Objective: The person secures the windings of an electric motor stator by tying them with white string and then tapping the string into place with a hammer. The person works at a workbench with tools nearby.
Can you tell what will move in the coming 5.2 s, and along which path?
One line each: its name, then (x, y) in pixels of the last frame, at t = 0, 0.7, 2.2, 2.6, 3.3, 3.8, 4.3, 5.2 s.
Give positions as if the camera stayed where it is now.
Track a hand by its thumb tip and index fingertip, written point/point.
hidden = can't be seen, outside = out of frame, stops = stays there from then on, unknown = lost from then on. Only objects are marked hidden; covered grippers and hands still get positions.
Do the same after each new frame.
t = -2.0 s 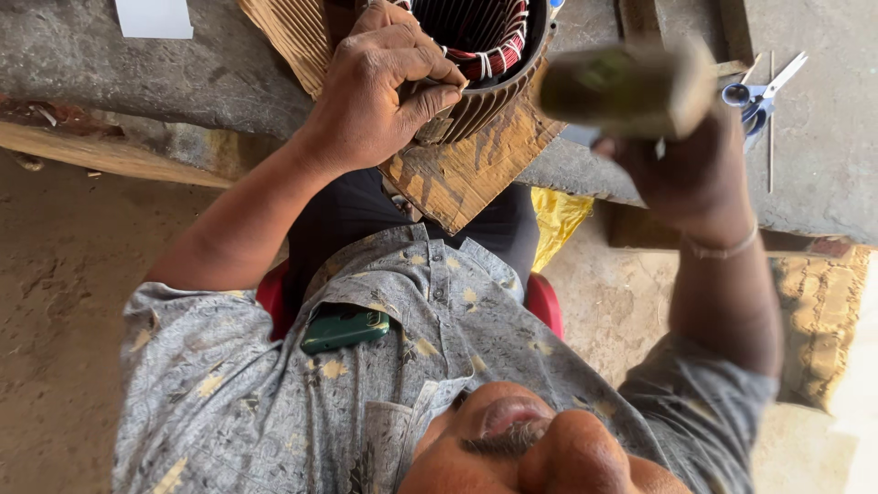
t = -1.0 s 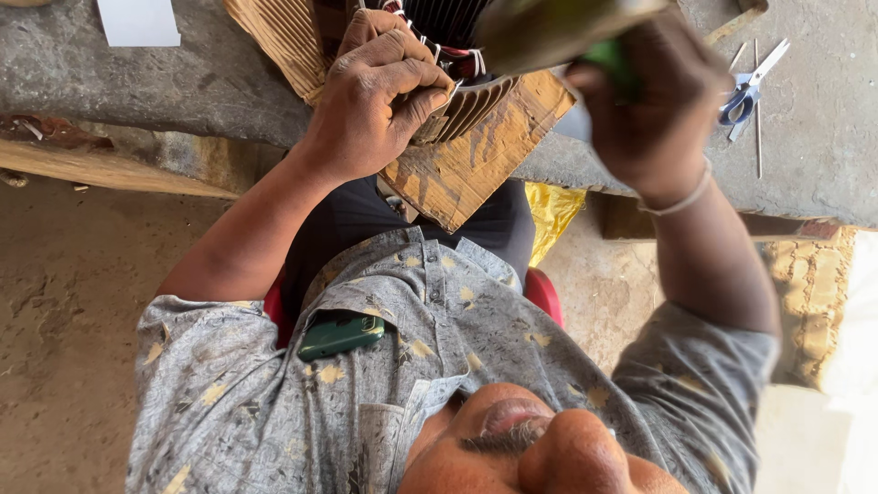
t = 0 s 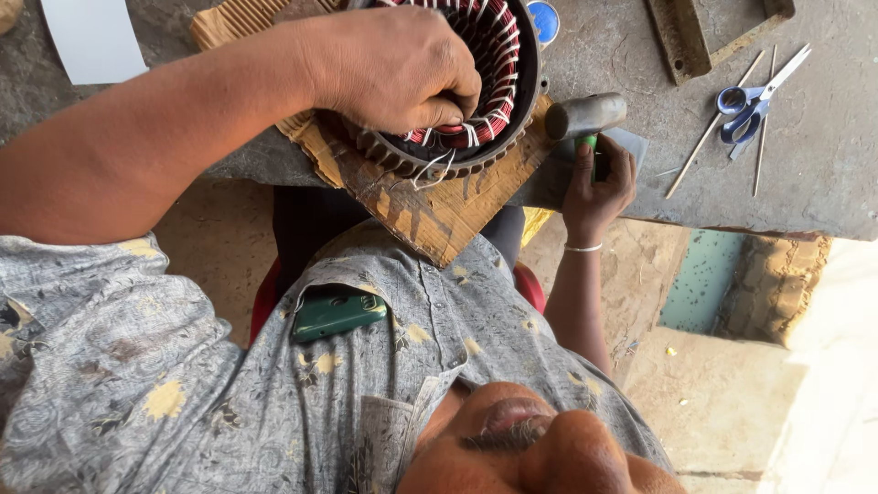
hammer with green handle: (586, 129) (594, 134) outside stops
white tying string: (434, 165) (451, 167) (486, 123) (513, 98) (539, 64) (536, 29) (566, 17) (556, 1)
left hand: (456, 115)/(459, 108) (467, 107)/(477, 96) (470, 90)/(462, 94) (517, 83)/(509, 59) (546, 43)/(527, 13) (547, 9)/outside (578, 1)/outside outside
right hand: (587, 143)/(597, 137) (612, 150)/(621, 134) (487, 138)/(502, 124) (516, 121)/(529, 96) (565, 78)/(566, 59) outside outside outside

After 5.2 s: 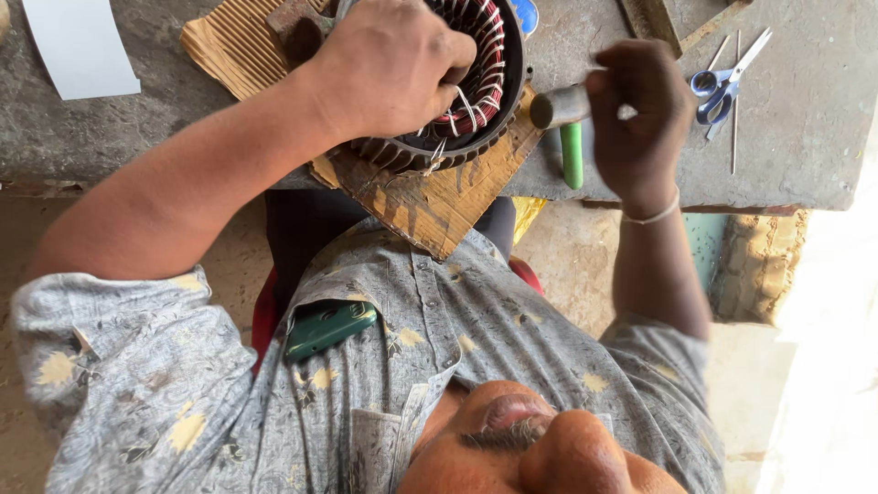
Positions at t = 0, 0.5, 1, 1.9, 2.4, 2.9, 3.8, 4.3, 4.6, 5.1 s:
hammer with green handle: (568, 123) (537, 135) (426, 166) (516, 154) (459, 100) (463, 25) (434, 65) (420, 37) (432, 48) (430, 39)
white tying string: (462, 110) (440, 127) (422, 141) (446, 129) (444, 149) (457, 144) (452, 152) (444, 157) (448, 159) (456, 152)
right hand: (590, 74)/(599, 64) (540, 154)/(556, 147) (475, 170)/(486, 157) (548, 155)/(553, 135) (489, 133)/(484, 103) (509, 113)/(492, 113) (479, 154)/(469, 97) (474, 122)/(473, 103) (484, 125)/(493, 120) (489, 137)/(488, 74)

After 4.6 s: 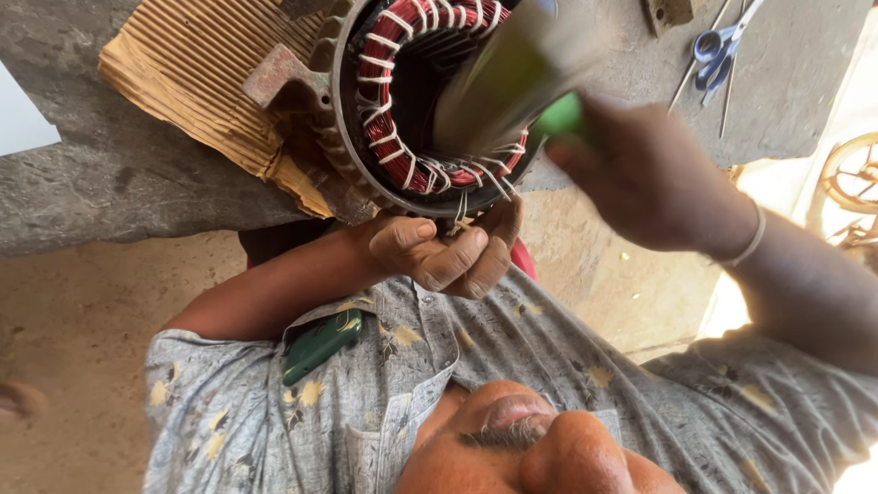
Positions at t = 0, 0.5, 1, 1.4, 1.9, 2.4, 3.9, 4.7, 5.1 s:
hammer with green handle: (528, 89) (584, 135) (603, 202) (613, 219) (598, 215) (561, 166) (610, 184) (696, 222) (696, 222)
white tying string: (495, 181) (509, 176) (507, 182) (504, 179) (513, 179) (508, 178) (507, 175) (518, 182) (500, 167)
left hand: (499, 213)/(509, 195) (502, 202)/(519, 192) (510, 207)/(529, 206) (504, 201)/(525, 204) (501, 207)/(508, 219) (504, 208)/(521, 210) (500, 198)/(516, 205) (553, 226)/(568, 213) (499, 133)/(483, 123)
right hand: (550, 148)/(553, 132) (573, 179)/(574, 96) (576, 196)/(592, 158) (582, 190)/(595, 162) (601, 189)/(598, 118) (548, 183)/(507, 138) (573, 189)/(573, 168) (527, 195)/(523, 167) (526, 178)/(530, 187)

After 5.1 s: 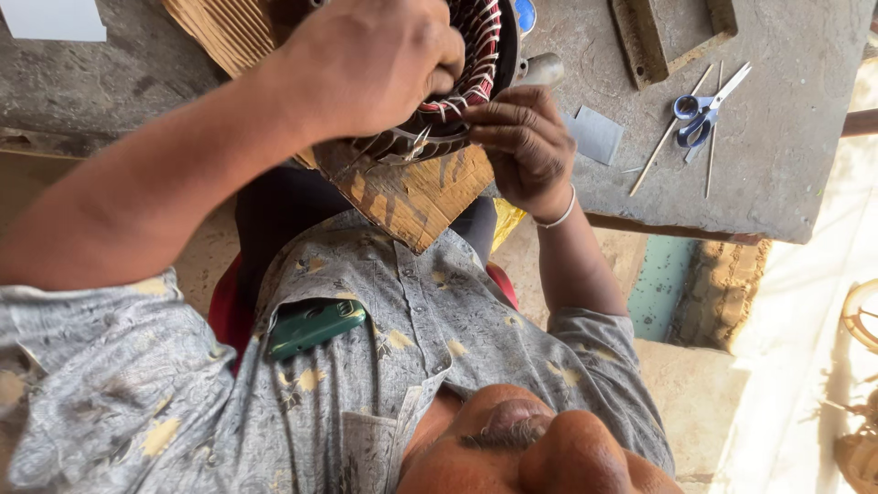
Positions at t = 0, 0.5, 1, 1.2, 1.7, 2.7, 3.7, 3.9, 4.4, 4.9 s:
white tying string: (450, 110) (457, 113) (466, 112) (483, 103) (473, 85) (466, 106) (464, 86) (462, 91) (490, 96) hidden
left hand: (448, 73)/(439, 70) (464, 95)/(465, 75) (462, 93)/(468, 72) (488, 90)/(482, 76) (473, 45)/(476, 35) (448, 86)/(457, 63) (462, 63)/(457, 53) (463, 69)/(454, 55) (491, 96)/(506, 52) unknown
right hand: (474, 127)/(474, 130) (476, 149)/(478, 137) (467, 169)/(475, 152) (463, 172)/(478, 154) (451, 174)/(471, 156) (489, 94)/(500, 85) (479, 121)/(481, 121) (474, 130)/(480, 122) (470, 148)/(477, 129) (534, 140)/(568, 112)

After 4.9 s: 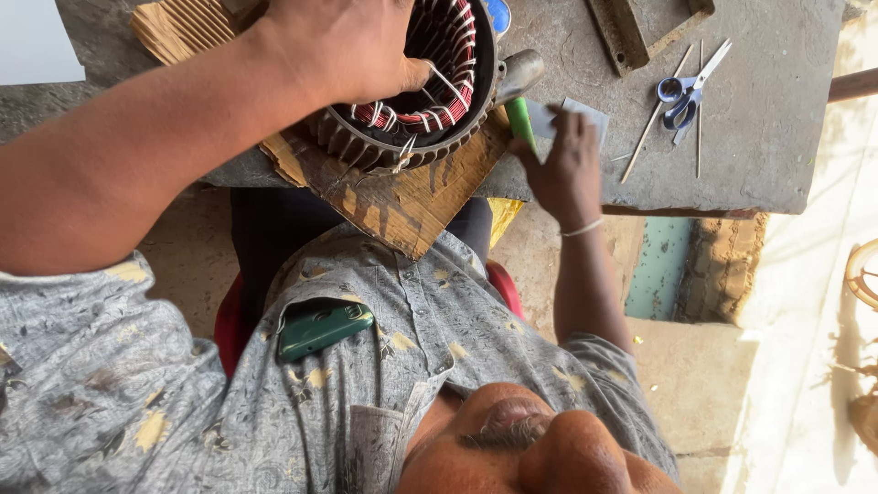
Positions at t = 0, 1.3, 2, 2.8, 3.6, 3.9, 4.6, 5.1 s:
hammer with green handle: (514, 96) (540, 82) (593, 85) (513, 160) (513, 160) (513, 160) (513, 160) (553, 145)
white tying string: hidden (477, 62) (484, 68) hidden (474, 92) (485, 111) (457, 75) (464, 82)
right hand: (517, 138)/(547, 109) (567, 132)/(578, 101) (578, 127)/(588, 112) (517, 95)/(528, 46) (493, 118)/(491, 114) (494, 136)/(489, 121) (528, 140)/(549, 105) (552, 181)/(549, 169)

